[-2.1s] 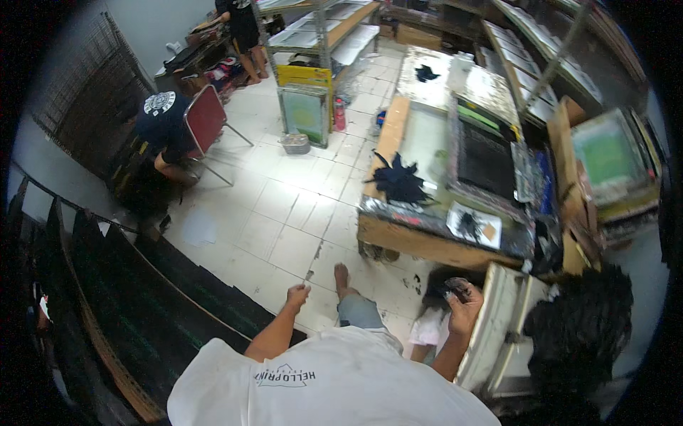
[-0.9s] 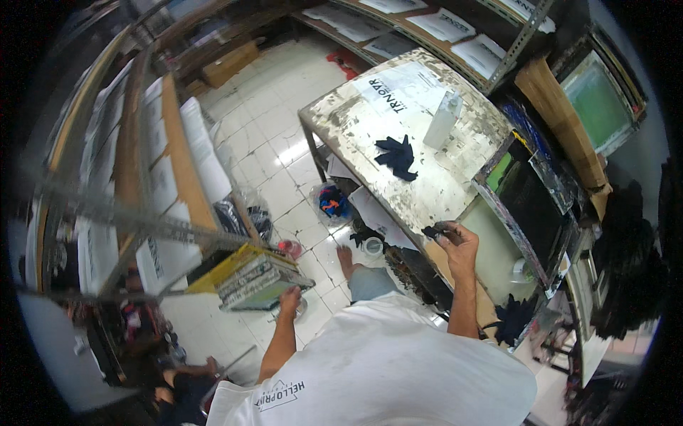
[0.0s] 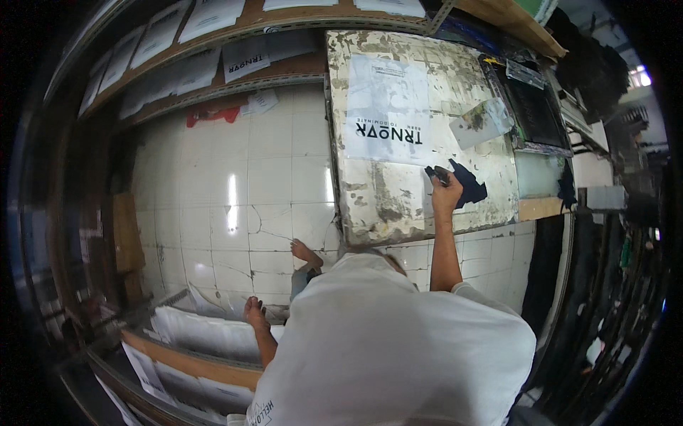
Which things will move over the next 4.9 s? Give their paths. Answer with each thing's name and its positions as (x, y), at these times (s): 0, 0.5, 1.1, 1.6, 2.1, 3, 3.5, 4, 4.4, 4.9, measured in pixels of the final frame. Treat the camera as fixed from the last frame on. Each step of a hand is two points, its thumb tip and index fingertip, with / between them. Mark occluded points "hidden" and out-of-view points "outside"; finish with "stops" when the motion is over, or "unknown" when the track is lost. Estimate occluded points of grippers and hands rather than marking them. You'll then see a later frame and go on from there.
small dark wiping rag: (439, 175) (431, 179) (405, 175) (427, 177) (415, 163) (413, 162) (414, 164) stops
translucent plastic bag printed TRNOVR: (387, 110) (387, 110) (378, 101) (383, 98) (386, 96) stops
left hand: (253, 296)/(251, 296) (308, 155)/(306, 130) (337, 168)/(344, 117) (337, 167)/(345, 117) (342, 142)/(352, 91) (328, 143)/(347, 94) stops
right hand: (433, 176)/(437, 167) (425, 181)/(432, 172) (400, 180)/(402, 172) (424, 180)/(429, 176) (408, 167)/(414, 158) stops

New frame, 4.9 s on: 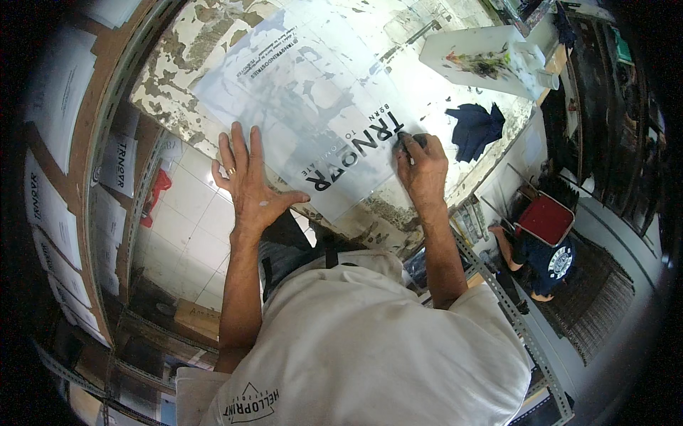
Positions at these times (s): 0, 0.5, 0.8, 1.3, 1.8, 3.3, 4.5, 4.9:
small dark wiping rag: (413, 140) (409, 142) (409, 142) (412, 145) (409, 143) (413, 141) (407, 131) (412, 125)

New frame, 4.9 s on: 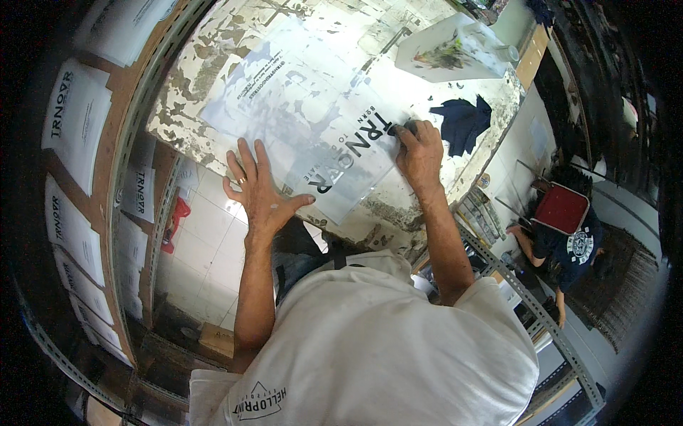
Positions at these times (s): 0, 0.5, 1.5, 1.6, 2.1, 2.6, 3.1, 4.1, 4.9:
small dark wiping rag: (402, 129) (398, 132) (412, 125) (417, 126) (417, 177) (407, 159) (422, 145) (516, 74) (485, 93)
ink-stained translucent plastic bottle: (454, 52) (454, 52) (454, 52) (454, 52) (454, 52) (454, 52) (454, 52) (449, 48) (440, 12)
right hand: (403, 143)/(396, 129) (400, 144)/(395, 132) (408, 137)/(403, 124) (416, 134)/(414, 122) (426, 182)/(421, 161) (406, 178)/(413, 154) (429, 156)/(425, 135) (511, 76)/(514, 67) (478, 88)/(478, 83)

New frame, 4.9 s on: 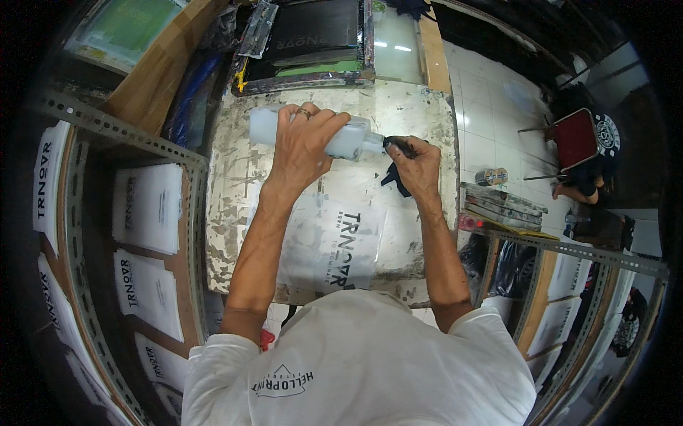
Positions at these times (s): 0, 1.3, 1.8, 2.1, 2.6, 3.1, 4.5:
small dark wiping rag: (398, 145) (376, 223) stops
ink-stained translucent plastic bottle: (315, 134) (328, 129) stops
translucent plastic bag printed TRNOVR: (320, 240) (308, 240) (304, 240) (292, 238) stops
left hand: (323, 150)/(346, 118) (254, 253)/(228, 241) (257, 249)/(238, 236) (338, 237)/(336, 206) (361, 245)/(357, 205) stops
right hand: (390, 148)/(389, 142) (383, 233)/(374, 222) (383, 235)/(374, 223) (382, 231)/(376, 220) (380, 238)/(372, 224) stops

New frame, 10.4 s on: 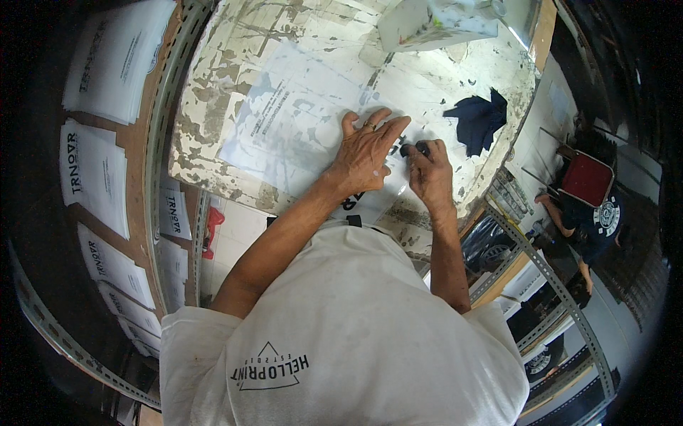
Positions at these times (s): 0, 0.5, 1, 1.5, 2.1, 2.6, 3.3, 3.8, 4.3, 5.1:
small dark wiping rag: (414, 149) (413, 149) (416, 144) (416, 146) (413, 148) (418, 142) (418, 143) (424, 147) (405, 160) (401, 159)
right hand: (415, 165)/(408, 147) (414, 165)/(407, 148) (414, 160)/(409, 143) (414, 162)/(409, 144) (411, 162)/(408, 146) (414, 159)/(411, 140) (414, 157)/(411, 139) (421, 160)/(419, 143) (404, 174)/(402, 157) (400, 175)/(397, 158)

